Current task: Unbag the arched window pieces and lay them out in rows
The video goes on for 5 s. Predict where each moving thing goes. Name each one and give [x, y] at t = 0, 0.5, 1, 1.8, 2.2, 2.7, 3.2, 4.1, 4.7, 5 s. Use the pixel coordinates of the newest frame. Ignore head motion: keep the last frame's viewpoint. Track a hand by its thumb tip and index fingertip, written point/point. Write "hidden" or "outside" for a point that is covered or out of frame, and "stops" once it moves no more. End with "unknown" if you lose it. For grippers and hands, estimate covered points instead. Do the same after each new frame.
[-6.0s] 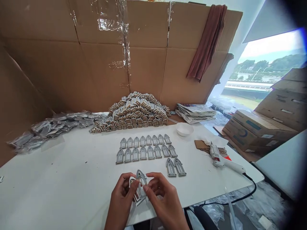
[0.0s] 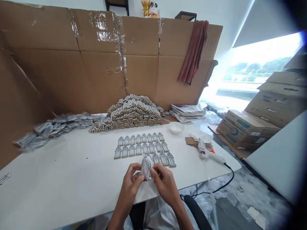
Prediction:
clear plastic bag: [147, 168] [146, 171] [140, 169] [141, 167] [140, 167] [139, 166] [140, 168] [137, 170] hidden hidden
gray arched window piece: [146, 167] [146, 171] [140, 169] [140, 166] [139, 166] [138, 166] [140, 167] [146, 170] [147, 166] [148, 162]
gray arched window piece: [148, 169] [148, 172] [142, 170] [142, 167] [141, 167] [140, 167] [143, 167] [149, 169] [151, 163] [152, 161]
left hand: [145, 172]/[143, 170] [142, 168]/[145, 164] [137, 167]/[138, 164] [142, 170]/[139, 165] [139, 170]/[138, 165] [140, 168]/[137, 165] [141, 170]/[138, 167] [131, 167]/[131, 167] outside/[245, 224] [155, 180]/[165, 179]
right hand: [152, 169]/[151, 174] [152, 169]/[151, 177] [152, 178]/[147, 173] [152, 173]/[150, 175] [149, 176]/[147, 177] [153, 175]/[148, 173] [153, 176]/[146, 177] [149, 175]/[152, 176] [150, 171]/[153, 173] [152, 170]/[154, 172]

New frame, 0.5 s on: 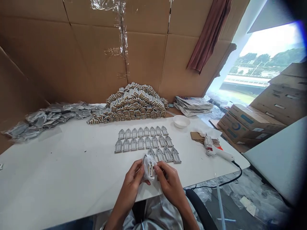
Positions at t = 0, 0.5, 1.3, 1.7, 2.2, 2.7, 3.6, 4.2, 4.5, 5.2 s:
clear plastic bag: [149, 168] [143, 166] [144, 164] [142, 164] [142, 163] [143, 165] [140, 167] hidden hidden hidden
gray arched window piece: [149, 168] [143, 166] [143, 163] [141, 163] [141, 163] [143, 164] [149, 168] [150, 163] [153, 159] [153, 160]
gray arched window piece: [151, 169] [145, 167] [145, 164] [144, 164] [143, 164] [146, 164] [153, 166] [155, 160] [157, 159] [157, 160]
left hand: [145, 165]/[148, 161] [139, 164]/[140, 159] [146, 168]/[142, 162] [143, 167]/[141, 162] [143, 166]/[139, 162] [144, 168]/[140, 163] [134, 164]/[133, 163] outside [162, 182]/[173, 180] [153, 179]/[155, 169]
right hand: [156, 167]/[155, 174] [156, 176]/[150, 170] [156, 171]/[154, 173] [153, 173]/[151, 175] [157, 173]/[152, 170] [157, 174]/[149, 175] [153, 173]/[155, 173] [154, 168]/[157, 170] [156, 167]/[158, 169] [154, 170]/[161, 172]

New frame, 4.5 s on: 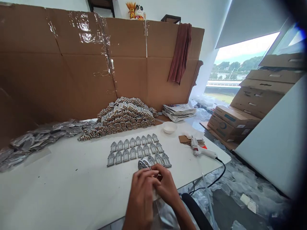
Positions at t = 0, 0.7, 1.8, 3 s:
gray arched window piece: [142, 166] [144, 167] [136, 166] [135, 166]
gray arched window piece: [146, 165] [148, 167] [152, 166] [127, 174]
left hand: [150, 185]/[160, 183] [144, 186]/[146, 175] [137, 174]/[138, 172] [124, 176]/[123, 176]
right hand: [147, 174]/[150, 176] [144, 177]/[152, 178] [153, 168]/[156, 178] [141, 184]/[141, 178]

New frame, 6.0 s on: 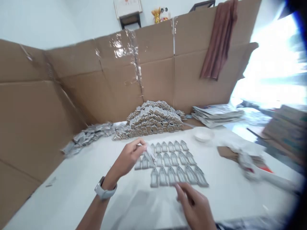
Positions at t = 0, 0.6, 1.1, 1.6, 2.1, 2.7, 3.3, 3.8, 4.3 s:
clear plastic bag: [150, 154] [178, 185] [178, 185] hidden hidden hidden hidden hidden hidden
gray arched window piece: [149, 155] [178, 188] [172, 197] [164, 192] [156, 191] [145, 179] [148, 177] stops
gray arched window piece: [151, 156] [181, 191] [174, 201] [161, 197] [170, 190] [174, 191] [171, 192] [144, 181] [142, 178]
left hand: [147, 146]/[145, 151] [172, 179]/[173, 174] [168, 186]/[168, 181] [161, 187]/[160, 182] [155, 187]/[152, 187] [148, 183]/[148, 175] [169, 221]/[169, 204] [138, 195]/[142, 189] [137, 185]/[138, 179]
right hand: [177, 188]/[175, 190] [185, 179]/[179, 183] [189, 176]/[184, 177] [206, 192]/[190, 186] [172, 184]/[170, 183] [177, 184]/[172, 184] [171, 185]/[167, 178] [172, 185]/[166, 182] [172, 184]/[167, 185]

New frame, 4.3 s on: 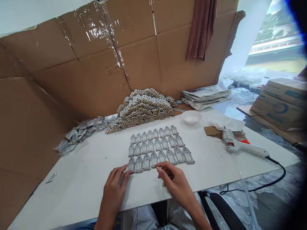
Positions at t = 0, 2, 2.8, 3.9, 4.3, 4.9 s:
clear plastic bag: hidden [113, 125] [159, 166] [148, 177] stops
pair of gray arched window pieces: hidden [114, 125] [161, 167] [149, 171] stops
left hand: [129, 172]/[129, 167] [115, 127]/[113, 122] [148, 170]/[150, 162] [141, 165]/[144, 163] [140, 166]/[143, 163] [139, 167]/[141, 164]
right hand: [159, 167]/[155, 168] [156, 167]/[153, 168] [163, 163]/[160, 156] [158, 179]/[152, 170] [161, 178]/[154, 171] [160, 177]/[154, 171]

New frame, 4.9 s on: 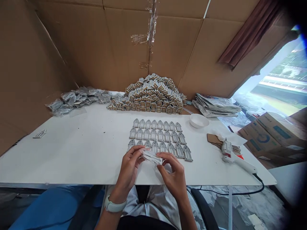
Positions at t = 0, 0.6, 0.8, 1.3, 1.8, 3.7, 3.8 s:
clear plastic bag: [151, 161] [152, 161] [153, 161] [152, 163] [159, 162] hidden hidden
pair of gray arched window pieces: [152, 157] [154, 157] [155, 157] [153, 161] [157, 158] [143, 157] [145, 158]
left hand: [144, 149]/[144, 147] [146, 151]/[145, 148] [149, 154]/[145, 148] [147, 152]/[146, 148] [158, 163]/[157, 156] [143, 150]/[143, 150] [144, 151]/[144, 151]
right hand: [160, 164]/[157, 157] [160, 164]/[158, 158] [161, 163]/[159, 156] [159, 165]/[156, 160] [162, 163]/[161, 156] [194, 178]/[187, 163] [177, 171]/[170, 158]

